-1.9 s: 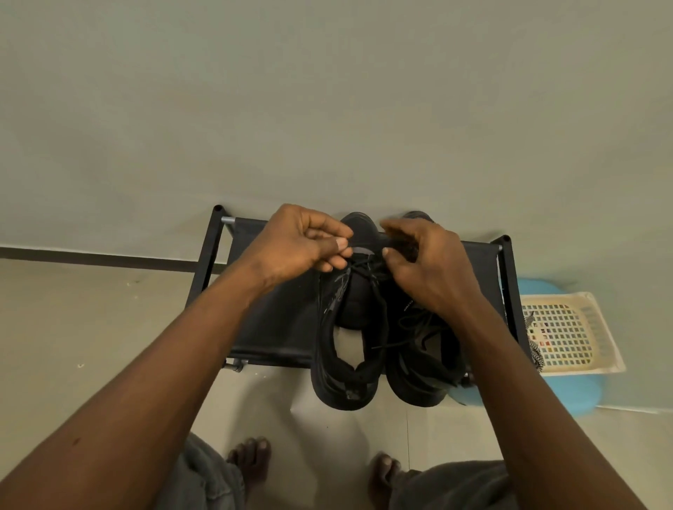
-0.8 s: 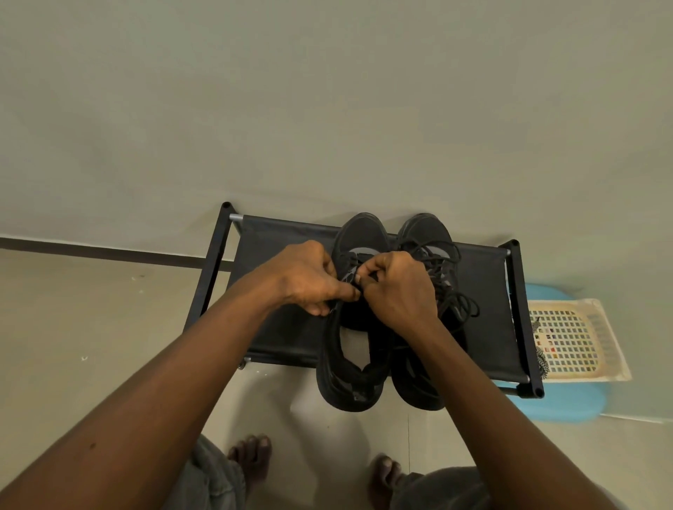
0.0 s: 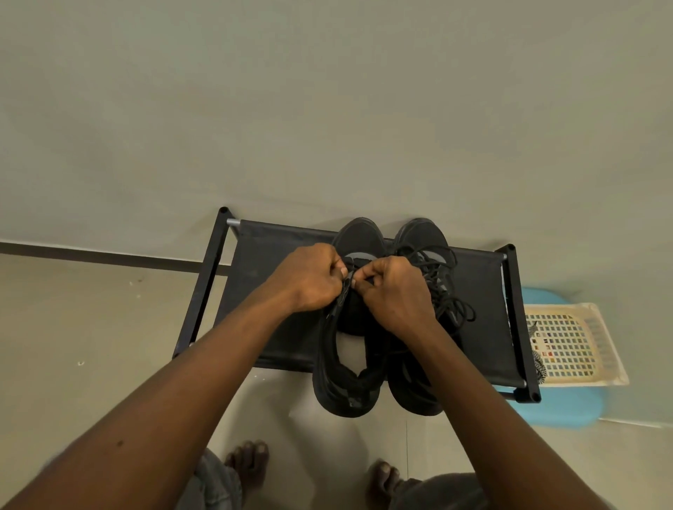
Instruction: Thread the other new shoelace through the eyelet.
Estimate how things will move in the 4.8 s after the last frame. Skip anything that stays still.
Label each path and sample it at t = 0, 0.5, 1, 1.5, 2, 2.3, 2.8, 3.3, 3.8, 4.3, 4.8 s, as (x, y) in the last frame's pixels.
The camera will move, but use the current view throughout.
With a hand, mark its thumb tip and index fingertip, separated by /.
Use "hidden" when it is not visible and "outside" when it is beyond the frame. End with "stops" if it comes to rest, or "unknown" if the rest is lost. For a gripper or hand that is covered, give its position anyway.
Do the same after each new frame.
black shoelace: (351, 274) (340, 265) (352, 274) (335, 258) (356, 274) (352, 273) (334, 260) (355, 273) (328, 247) (325, 275) (323, 276)
left hand: (338, 272)/(344, 283) (283, 213)/(293, 224) (343, 276)/(339, 282) (275, 196)/(279, 211) (347, 280)/(347, 276) (336, 275)/(337, 281) (301, 209)/(306, 211) (346, 279)/(345, 281) (293, 194)/(295, 203) (268, 161)/(321, 182) (290, 281)/(283, 284)
right hand: (356, 278)/(353, 285) (353, 277)/(355, 286) (356, 278)/(357, 285) (363, 278)/(362, 280) (362, 279)/(361, 282) (357, 280)/(360, 281) (367, 281)/(364, 286) (365, 283)/(369, 275) (363, 283)/(371, 258) (360, 248)/(366, 233) (347, 271)/(340, 268)

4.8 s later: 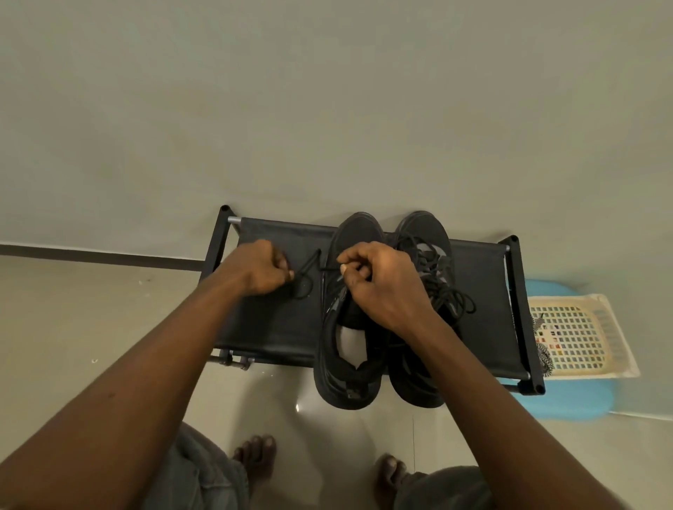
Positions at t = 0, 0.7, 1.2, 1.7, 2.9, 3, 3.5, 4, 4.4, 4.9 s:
black shoelace: (323, 269) (338, 232) (358, 263) (373, 264) (388, 282) (388, 278) (398, 274) (409, 278) (381, 276) (421, 290)
black sneaker: (350, 314) (350, 314) (350, 314) (350, 314) (363, 317) (363, 318) (371, 318) (372, 316) (367, 314) (366, 312)
left hand: (291, 276)/(285, 279) (334, 227)/(335, 224) (318, 240)/(319, 233) (362, 257)/(363, 254) (381, 275)/(378, 278) (380, 275)/(382, 277) (376, 289)/(375, 276) (374, 297)/(366, 258) (402, 329)/(362, 278) (389, 330)/(347, 270)
right hand: (347, 264)/(340, 261) (341, 253)/(342, 234) (393, 239)/(386, 235) (391, 255)/(387, 258) (395, 280)/(397, 273) (400, 281)/(393, 275) (417, 256)/(416, 245) (486, 264)/(491, 246) (403, 283)/(402, 290) (482, 225)/(467, 234)

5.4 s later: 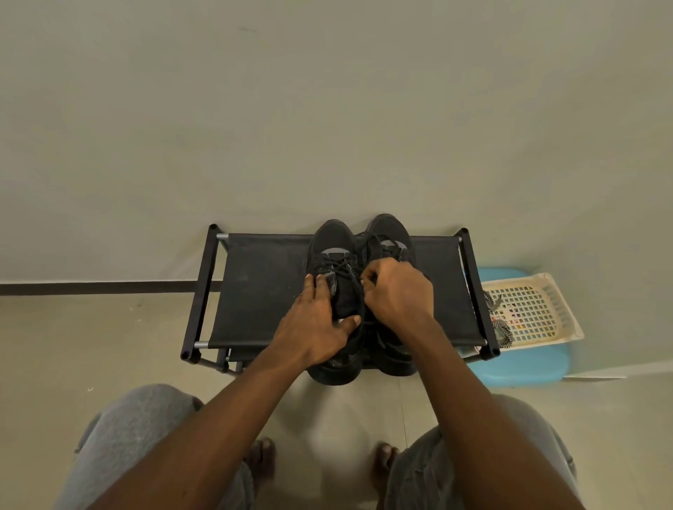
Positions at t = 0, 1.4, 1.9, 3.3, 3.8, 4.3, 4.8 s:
black shoelace: (346, 269) (368, 268) (363, 253) (351, 267) (350, 271) (341, 263) (330, 267)
left hand: (357, 317)/(320, 271) (359, 266)/(353, 251) (359, 235)/(356, 247) (335, 234)/(344, 237) (331, 247)/(338, 243) (338, 263)/(308, 285) (327, 281)/(314, 290)
right hand: (366, 274)/(363, 276) (399, 263)/(391, 265) (403, 265)/(399, 266) (384, 237)/(376, 230) (365, 245)/(365, 215) (354, 254)/(347, 250) (333, 276)/(336, 273)

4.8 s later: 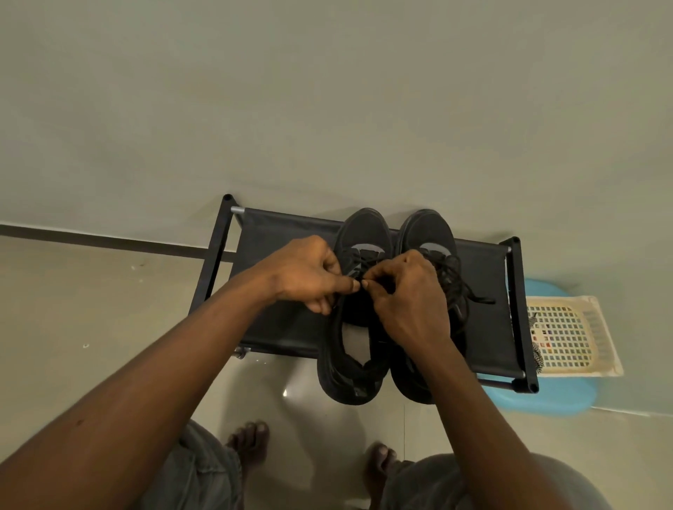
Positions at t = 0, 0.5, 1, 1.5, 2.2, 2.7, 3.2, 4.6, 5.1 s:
black shoelace: (362, 268) (361, 266) (358, 266) (359, 262) (358, 258) (352, 259) (357, 260) (354, 257) (343, 260)
left hand: (357, 284)/(339, 291) (367, 294)/(340, 291) (345, 277)/(341, 281) (341, 257)/(343, 266) (342, 244)/(342, 249) (325, 208)/(323, 213) (349, 271)/(339, 281) (346, 237)/(345, 253) (335, 209)/(333, 226)

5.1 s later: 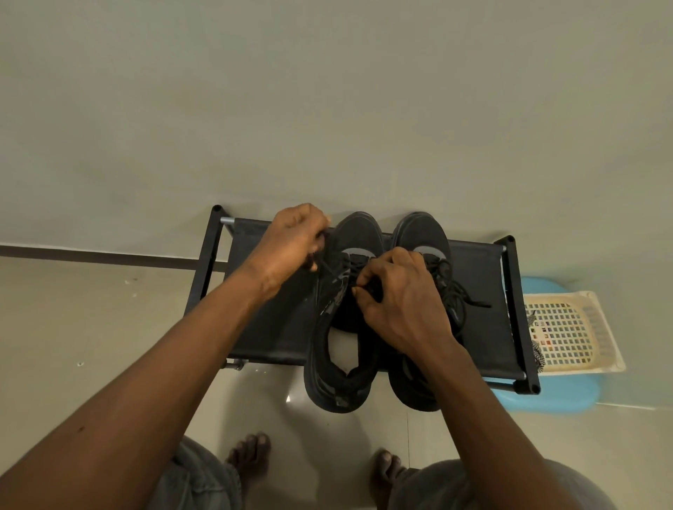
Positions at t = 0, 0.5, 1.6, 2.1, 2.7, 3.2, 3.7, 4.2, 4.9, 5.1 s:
black shoelace: (336, 269) (350, 269) (348, 268) (349, 253) (335, 265) (363, 253) (355, 268) (376, 285) (382, 285) (378, 282)
left hand: (327, 217)/(325, 235) (338, 282)/(342, 281) (323, 213)/(318, 194) (346, 193)/(360, 184) (284, 171)/(341, 183) (371, 211)/(359, 222) (352, 240)/(354, 242) (367, 289)/(368, 291) (374, 289)/(372, 292) (374, 294)/(374, 289)
right hand: (354, 290)/(362, 282) (354, 297)/(362, 283) (353, 285)/(365, 257) (346, 262)/(347, 265) (327, 278)/(343, 249) (364, 241)/(369, 246) (360, 278)/(378, 284) (385, 300)/(383, 288) (389, 290)/(384, 290) (385, 285)/(384, 281)

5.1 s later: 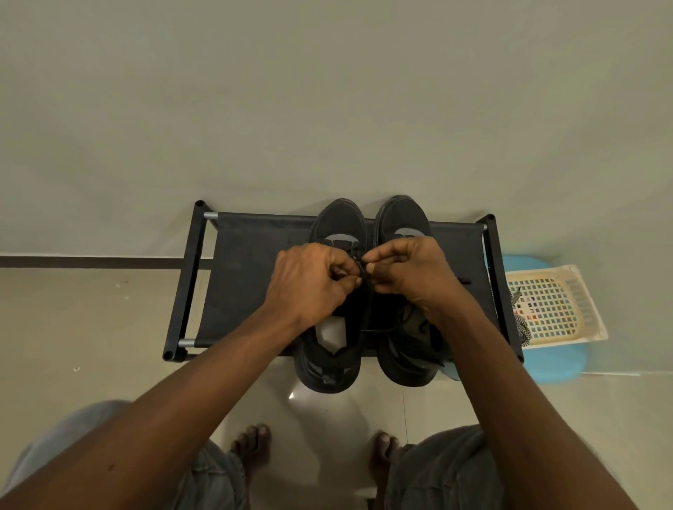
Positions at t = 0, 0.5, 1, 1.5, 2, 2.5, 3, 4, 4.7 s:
black shoelace: (362, 265) (359, 264) (383, 262) (358, 265) (410, 245) (357, 267) (354, 268) (362, 275) (359, 247)
black sneaker: (336, 300) (340, 298) (335, 296) (336, 296) (337, 296) (336, 296) (337, 295) (334, 299) (340, 313)
left hand: (358, 277)/(359, 273) (344, 294)/(328, 239) (345, 323)/(308, 262) (345, 297)/(308, 253) (335, 295)/(297, 247) (337, 297)/(305, 248) (334, 298)/(302, 240) (342, 296)/(319, 266) (361, 273)/(345, 229)
right hand: (369, 268)/(368, 264) (386, 269)/(375, 264) (428, 222)/(453, 204) (378, 273)/(370, 270) (464, 205)/(459, 202) (372, 275)/(378, 282) (374, 264)/(393, 291) (391, 243)/(381, 214) (423, 211)/(372, 205)

